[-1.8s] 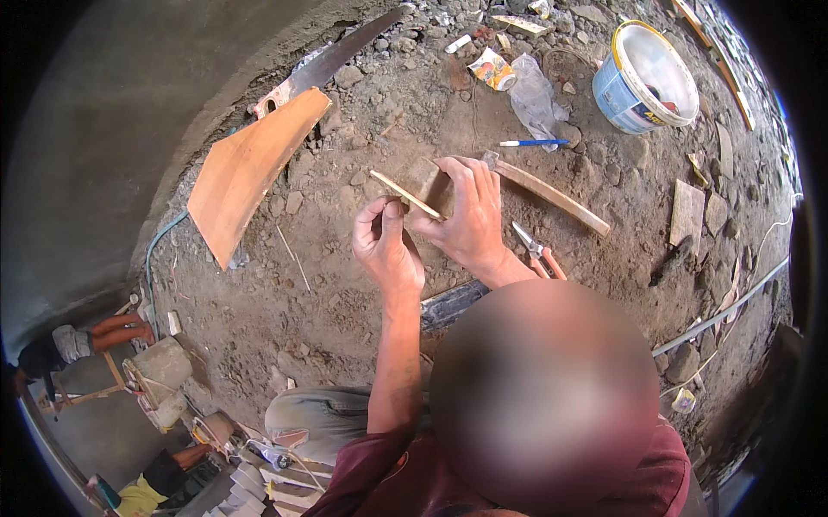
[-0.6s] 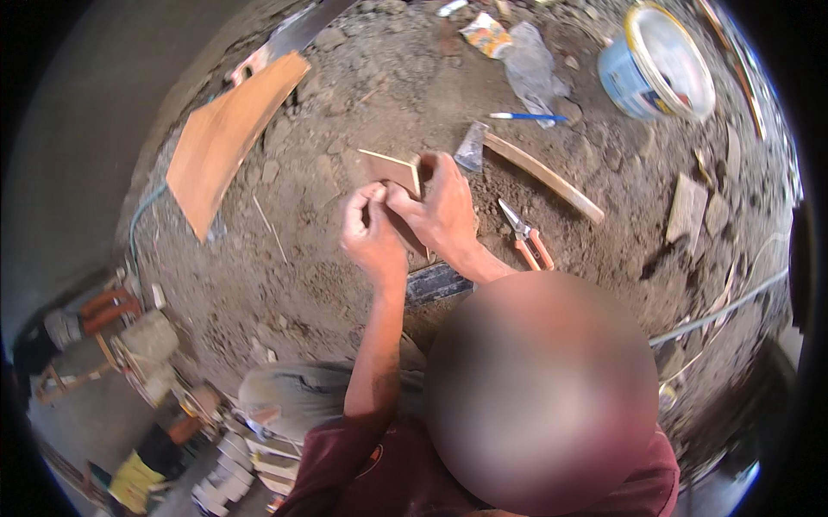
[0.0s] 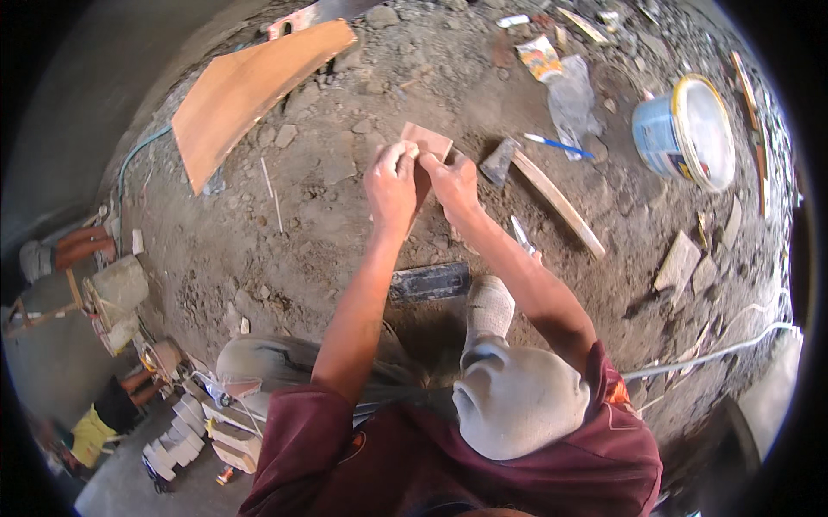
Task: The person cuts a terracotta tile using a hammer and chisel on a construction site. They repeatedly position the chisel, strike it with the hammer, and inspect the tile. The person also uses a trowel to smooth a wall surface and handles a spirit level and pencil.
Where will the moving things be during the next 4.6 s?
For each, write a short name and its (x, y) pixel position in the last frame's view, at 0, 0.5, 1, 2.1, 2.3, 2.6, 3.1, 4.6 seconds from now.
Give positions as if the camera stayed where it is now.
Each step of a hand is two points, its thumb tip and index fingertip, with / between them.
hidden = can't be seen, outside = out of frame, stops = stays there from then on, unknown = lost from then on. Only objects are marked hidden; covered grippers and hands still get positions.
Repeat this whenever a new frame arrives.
small rectangular brown board: (423, 153) (359, 222) (320, 184) (313, 243) (316, 245) (308, 214) (343, 242) (508, 423)
gray-brown wooden block: hidden hidden (339, 173) (328, 220) (330, 223) (326, 211) (402, 178) hidden
left hand: (412, 152)/(409, 148) (346, 226)/(344, 221) (311, 197)/(315, 193) (281, 177)/(289, 168) (284, 179)/(291, 170) (290, 182)/(302, 178) (311, 193)/(314, 214) (658, 285)/(639, 209)
right hand: (423, 160)/(427, 159) (358, 226)/(379, 228) (329, 200)/(354, 159) (336, 263)/(338, 203) (338, 264)/(342, 210) (327, 241)/(338, 185) (406, 155)/(399, 153) unknown

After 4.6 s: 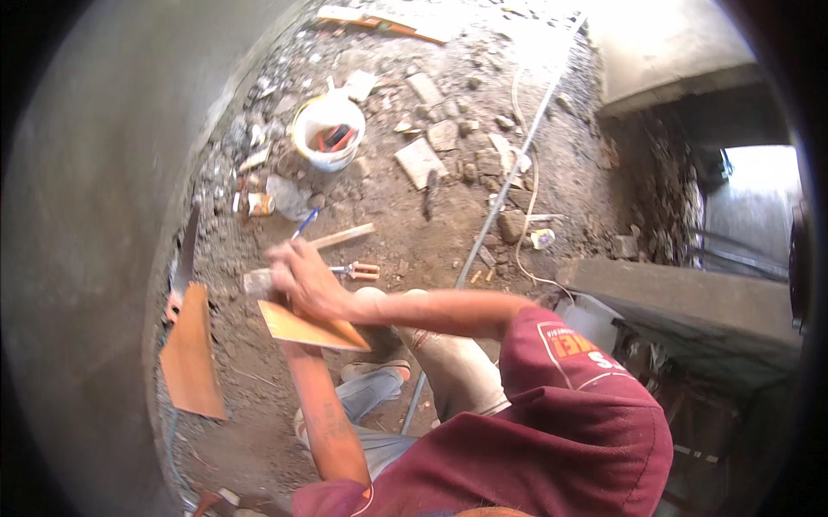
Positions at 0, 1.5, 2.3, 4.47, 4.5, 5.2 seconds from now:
small rectangular brown board: (308, 328) (730, 81) (733, 60) hidden hidden hidden
gray-brown wooden block: (263, 280) (736, 143) (740, 76) (727, 63) (728, 62) hidden
left hand: (276, 291)/(281, 271) (735, 85)/(731, 85) unknown
right hand: (272, 281)/(275, 254) (737, 135)/(733, 146) (740, 80)/(739, 75) (728, 59)/(720, 55) (731, 63)/(723, 58) unknown

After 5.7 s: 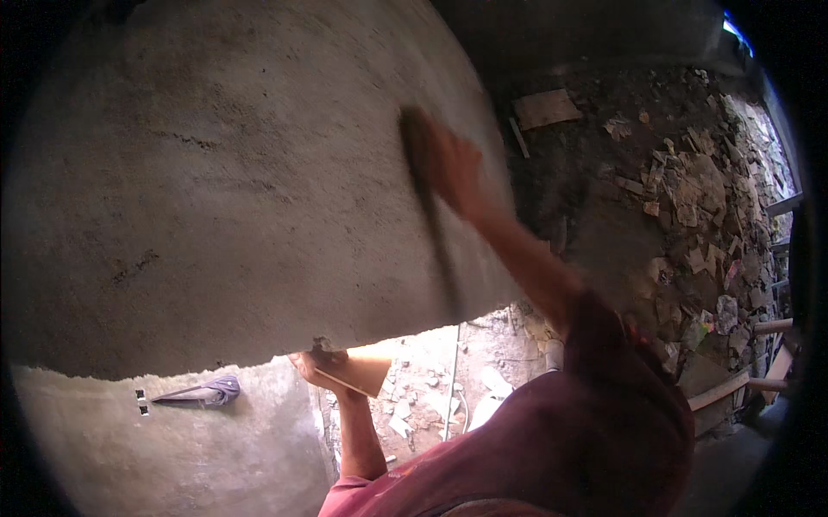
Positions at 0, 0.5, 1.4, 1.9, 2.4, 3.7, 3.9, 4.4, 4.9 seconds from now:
small rectangular brown board: (358, 372) (358, 378) (361, 366) (359, 372) (375, 422) (368, 486) (350, 486) outside outside
gray-brown wooden block: (417, 133) (424, 157) (434, 122) (426, 136) (508, 378) (351, 440) (337, 438) (331, 496) outside
left hand: (295, 339)/(280, 332) (314, 345)/(303, 337) (315, 319)/(308, 310) (306, 334)/(285, 320) (323, 393)/(329, 392) (339, 464)/(342, 463) (324, 469)/(328, 467) outside outside
right hand: (413, 136)/(416, 115) (421, 152)/(428, 133) (429, 122)/(436, 101) (427, 124)/(431, 109) (514, 364)/(509, 372) (346, 435)/(351, 442) (332, 434)/(337, 441) (320, 493)/(335, 499) outside

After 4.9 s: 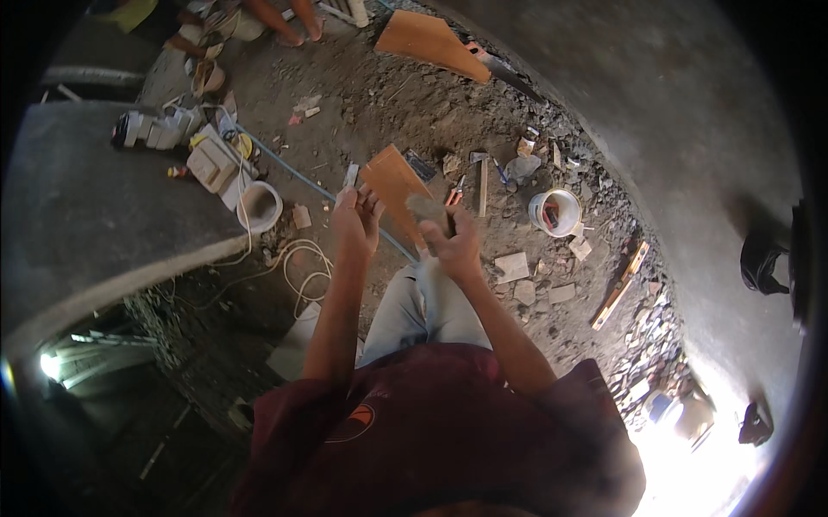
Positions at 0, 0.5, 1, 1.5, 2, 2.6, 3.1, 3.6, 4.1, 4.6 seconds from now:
small rectangular brown board: (397, 190) (321, 76) (375, 63) (445, 124) (425, 143) (438, 116) (447, 111) stops
gray-brown wooden block: (428, 212) (393, 217) (386, 214) (468, 110) (435, 153) (433, 137) (444, 122) stops
left hand: (352, 184)/(366, 182) (323, 62)/(333, 54) (387, 50)/(396, 50) (456, 114)/(455, 114) (434, 143)/(440, 143) (434, 113)/(433, 113) (438, 119)/(438, 118) (439, 115)/(440, 115) stops
right hand: (417, 226)/(431, 214) (386, 211)/(404, 214) (386, 210)/(379, 219) (471, 107)/(454, 107) (434, 152)/(437, 155) (431, 136)/(432, 137) (436, 127)/(452, 126) (434, 126)/(455, 122) (431, 128)/(445, 129) (434, 129)/(447, 131)

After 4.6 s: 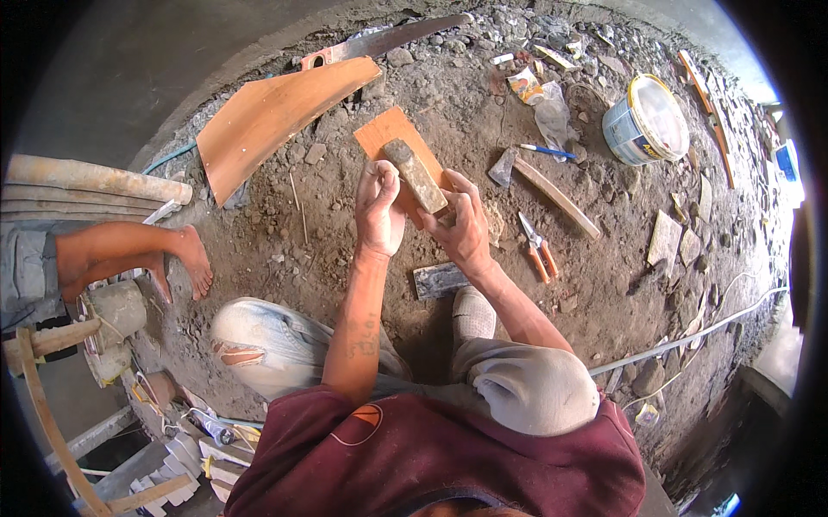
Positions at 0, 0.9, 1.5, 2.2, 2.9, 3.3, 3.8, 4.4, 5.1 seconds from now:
small rectangular brown board: (400, 149) (401, 155) (415, 152) (417, 150) (458, 222) (454, 282) (441, 204) (430, 204) (414, 205)
gray-brown wooden block: (415, 176) (403, 168) (420, 169) (424, 172) hidden hidden (456, 187) (448, 188) (436, 191)
left hand: (390, 172)/(391, 171) (402, 162)/(401, 161) (416, 163)/(413, 161) (421, 166)/(417, 163) (434, 260)/(476, 241) (424, 320)/(481, 336) (399, 252)/(395, 235) (405, 216)/(391, 207) (404, 211)/(398, 208)
right hand: (421, 212)/(446, 191) (459, 201)/(459, 186) (430, 213)/(447, 182) (427, 212)/(446, 185) (449, 169)/(408, 203) (436, 234)/(407, 251) (459, 214)/(480, 167) (420, 226)/(476, 171) (407, 231)/(465, 176)

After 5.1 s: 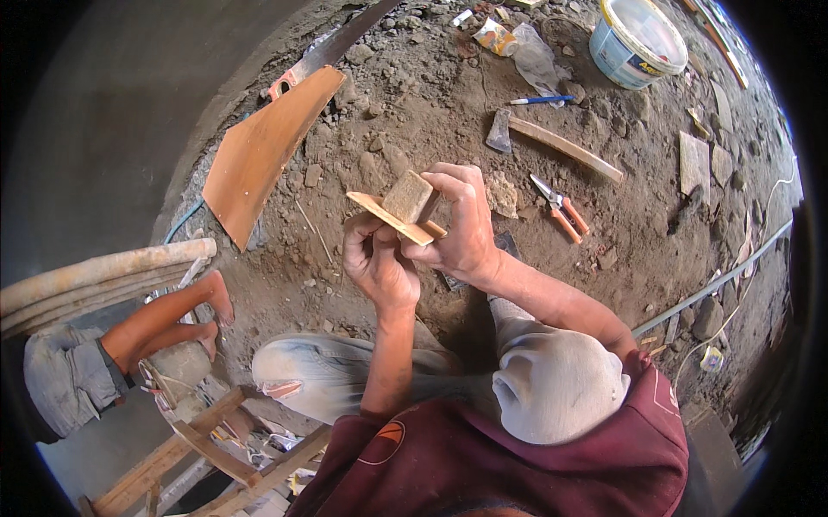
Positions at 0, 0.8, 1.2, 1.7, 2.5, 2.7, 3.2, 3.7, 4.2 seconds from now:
small rectangular brown board: (392, 218) (402, 239) (393, 197) (397, 168) (402, 169) (402, 169) (402, 170) (442, 136) (443, 137)
left hand: (386, 225)/(380, 223) (389, 239)/(387, 236) (381, 194)/(380, 193) (391, 161)/(390, 160) (399, 162)/(397, 160) (401, 161)/(399, 159) (398, 160)/(396, 159) (438, 124)/(437, 123) (444, 124)/(443, 123)
right hand: (393, 247)/(431, 174) (403, 244)/(422, 225) (393, 201)/(408, 197) (399, 172)/(409, 172) (403, 172)/(411, 173) (403, 170)/(410, 170) (402, 172)/(416, 174) (443, 133)/(451, 139) (449, 138)/(461, 137)

